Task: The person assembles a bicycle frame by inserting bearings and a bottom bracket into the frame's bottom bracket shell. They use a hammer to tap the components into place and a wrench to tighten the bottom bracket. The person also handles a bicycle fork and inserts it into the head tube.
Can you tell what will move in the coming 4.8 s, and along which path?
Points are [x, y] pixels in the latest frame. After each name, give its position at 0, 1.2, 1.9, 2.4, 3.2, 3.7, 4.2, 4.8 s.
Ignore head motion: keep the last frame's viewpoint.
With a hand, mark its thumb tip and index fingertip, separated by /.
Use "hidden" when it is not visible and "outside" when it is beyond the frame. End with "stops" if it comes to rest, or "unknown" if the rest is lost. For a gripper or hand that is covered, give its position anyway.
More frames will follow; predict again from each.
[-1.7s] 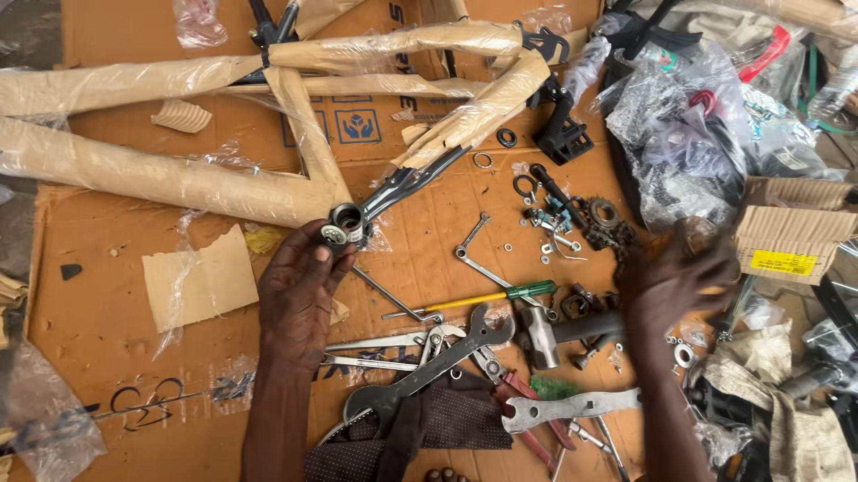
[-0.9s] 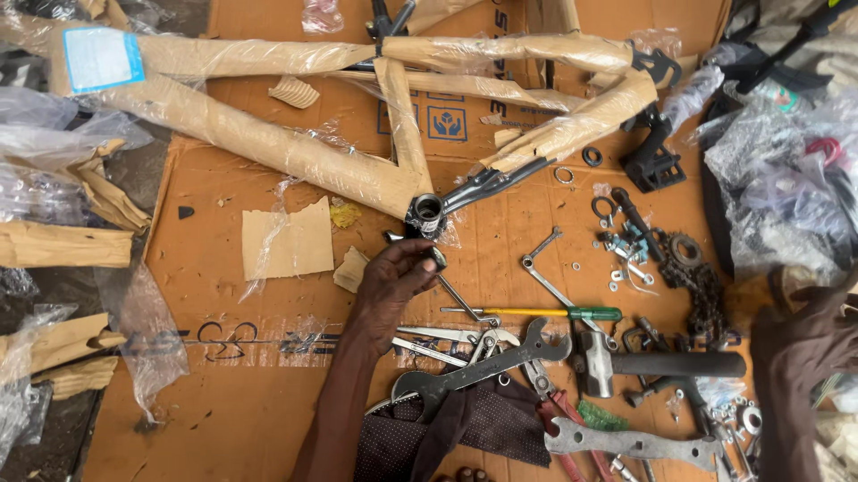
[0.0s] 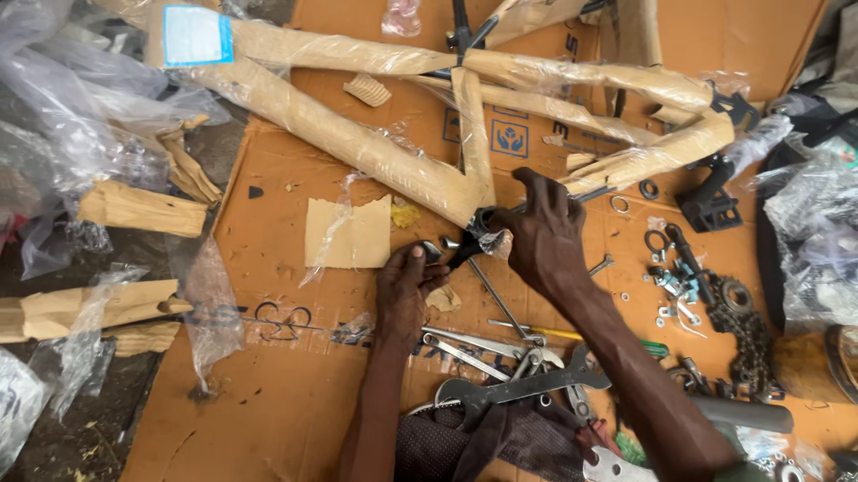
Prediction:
round bearing cup: [429, 250] hidden [553, 291] [553, 291] [553, 291] [553, 291] [553, 291] [540, 191]
black bottom bracket spindle: [685, 254] [685, 254] [673, 243] [718, 275] [508, 206] [501, 209] [500, 195] [500, 195]
paper-wrapped bicycle frame: [473, 141] [473, 141] [469, 137] [474, 128] [477, 131] [475, 130] [476, 128] [475, 123]
left hand: [419, 250]/[428, 246] [449, 273]/[446, 250] [450, 271]/[434, 264] [438, 263]/[456, 261] [440, 257]/[462, 264] [441, 257]/[461, 265] [441, 255]/[459, 267] [438, 244]/[452, 257]
right hand: [524, 240]/[491, 225] [453, 303]/[452, 261] [653, 263]/[671, 245] [733, 243]/[760, 232] [514, 202]/[518, 166] [507, 205]/[510, 178] [557, 246]/[562, 237] [537, 207]/[551, 197]

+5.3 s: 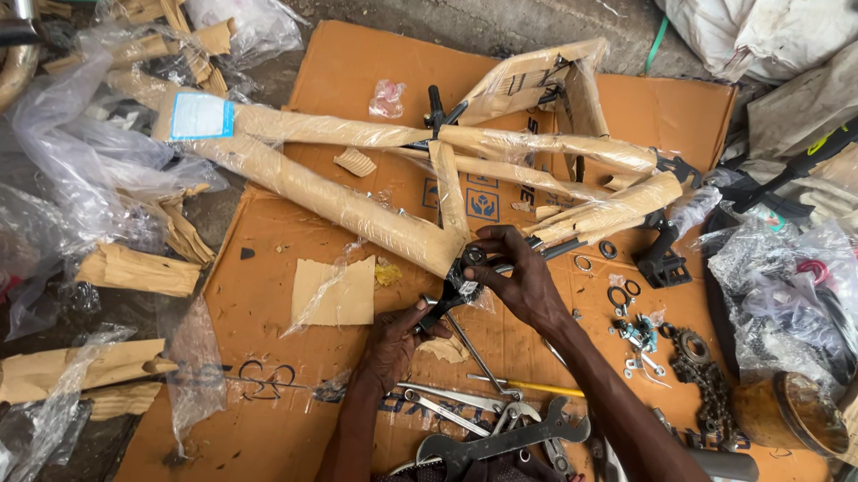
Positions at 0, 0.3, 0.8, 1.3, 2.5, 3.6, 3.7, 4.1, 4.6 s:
paper-wrapped bicycle frame: [449, 191] [449, 193] [451, 191] [452, 192] [451, 191] [447, 205] stops
right hand: [468, 276]/[480, 238] [470, 283]/[473, 236] [477, 272]/[461, 262] [478, 278]/[465, 261] [466, 276]/[477, 255] [456, 281]/[479, 245] [452, 282]/[470, 245] [450, 280]/[474, 259] [449, 278]/[466, 252]

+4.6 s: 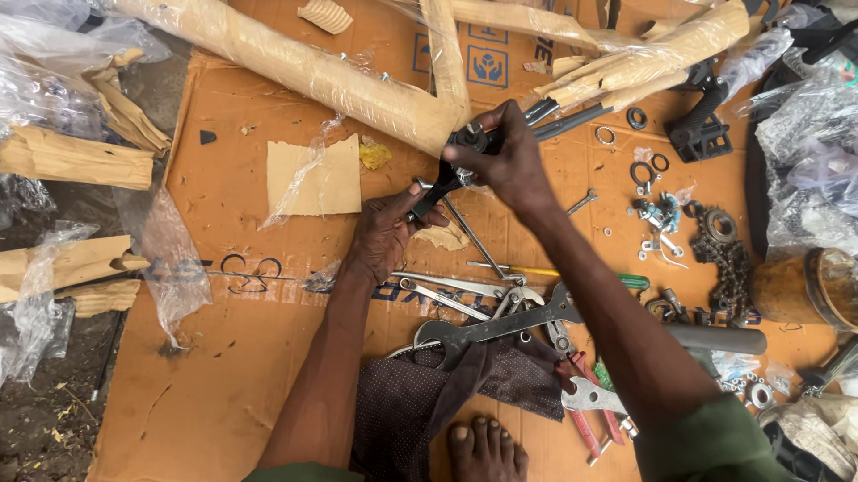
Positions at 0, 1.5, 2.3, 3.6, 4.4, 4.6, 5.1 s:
right hand: [452, 153]/[472, 122] [455, 155]/[476, 126] [454, 157]/[479, 131] [450, 158]/[473, 134] [455, 160]/[461, 134] [451, 154]/[463, 133] [446, 180]/[469, 130]

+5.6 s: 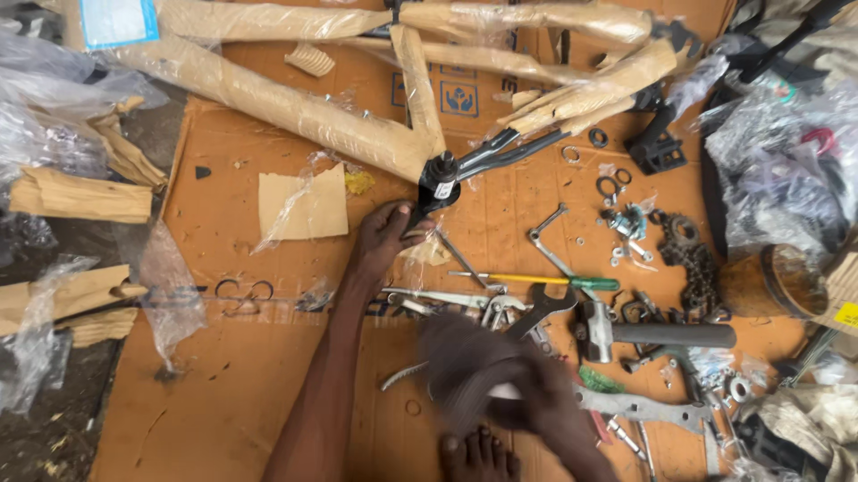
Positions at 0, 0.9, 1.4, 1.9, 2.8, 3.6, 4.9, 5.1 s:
silver groove-joint pliers: [449, 300] [456, 290] [486, 251] [486, 211] [458, 243] [467, 236] [461, 226] [461, 223]
left hand: [408, 206]/[416, 205] [444, 288]/[446, 274] [470, 216]/[457, 224] [452, 214]/[451, 214] [447, 213]/[450, 217] [449, 210]/[452, 208] [406, 185]/[381, 124] [412, 188]/[382, 125]
right hand: [512, 368]/[506, 356] [501, 253]/[514, 229] [479, 210]/[464, 210] [488, 230]/[474, 225] [452, 295]/[442, 279] [478, 266]/[456, 242] [445, 236]/[444, 270] [448, 257]/[479, 285]

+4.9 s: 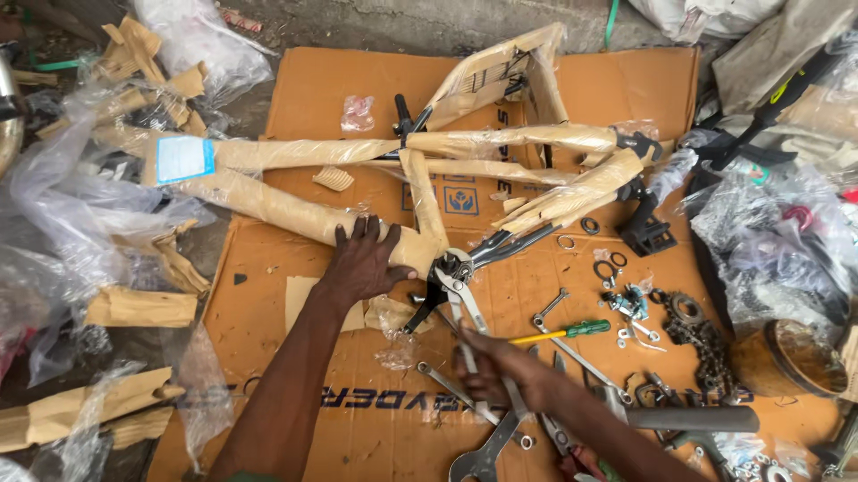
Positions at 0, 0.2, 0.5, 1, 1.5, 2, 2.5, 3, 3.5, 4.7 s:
silver groove-joint pliers: [469, 317] [469, 314] [456, 325] [451, 326] [437, 324] [617, 420] [545, 405] stops
black-handled steel hammer: [660, 418] [660, 418] [660, 418] [660, 418] [660, 418] [660, 418] [660, 418] [660, 418] [660, 418] [649, 436]
steel punch rod: hidden hidden hidden hidden hidden hidden hidden hidden [693, 438] [459, 231]
left hand: [418, 279]/[394, 226] [423, 282]/[395, 227] [425, 287]/[393, 238] [427, 291]/[395, 241] [420, 284]/[392, 231] [407, 288]/[381, 231] [383, 289]/[358, 228] [371, 290]/[351, 233] [385, 290]/[361, 232] [472, 219]/[477, 216]
right hand: [455, 326]/[456, 360] [459, 347]/[491, 374] [425, 370]/[460, 388] [413, 373]/[442, 392] [419, 356]/[405, 365] [619, 480]/[621, 461] outside outside [695, 426]/[705, 418] [646, 460]/[629, 436]

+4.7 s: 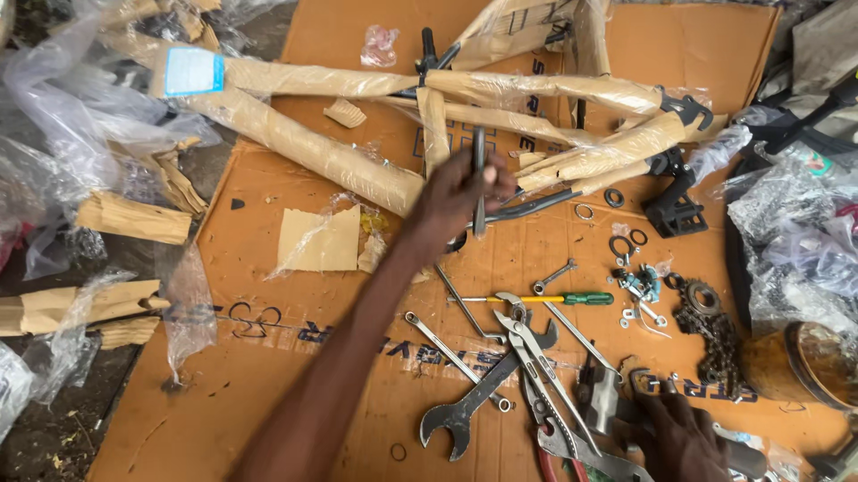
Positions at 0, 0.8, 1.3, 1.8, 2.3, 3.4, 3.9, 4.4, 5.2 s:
black-handled steel hammer: [643, 419] [652, 434] [649, 424] [740, 79] [749, 91] [589, 223] [648, 205] [636, 181] [662, 192]
steel punch rod: [479, 181] [477, 176] [490, 183] [506, 186] [503, 194] [496, 210] [492, 192] [508, 205] [512, 203]
left hand: [494, 169]/[501, 167] [491, 156]/[504, 155] [502, 171]/[504, 191] [510, 184]/[512, 206] [508, 187]/[510, 209] [506, 195]/[509, 216] [497, 175]/[505, 198] [513, 192]/[516, 219] [516, 201]/[518, 224]
right hand: [636, 442]/[623, 416] [630, 445]/[628, 402] [654, 434]/[651, 421] [677, 113]/[682, 136] [668, 107]/[690, 101] [585, 253]/[594, 242] [614, 227]/[630, 222] [596, 205]/[614, 205] [635, 229]/[650, 222]

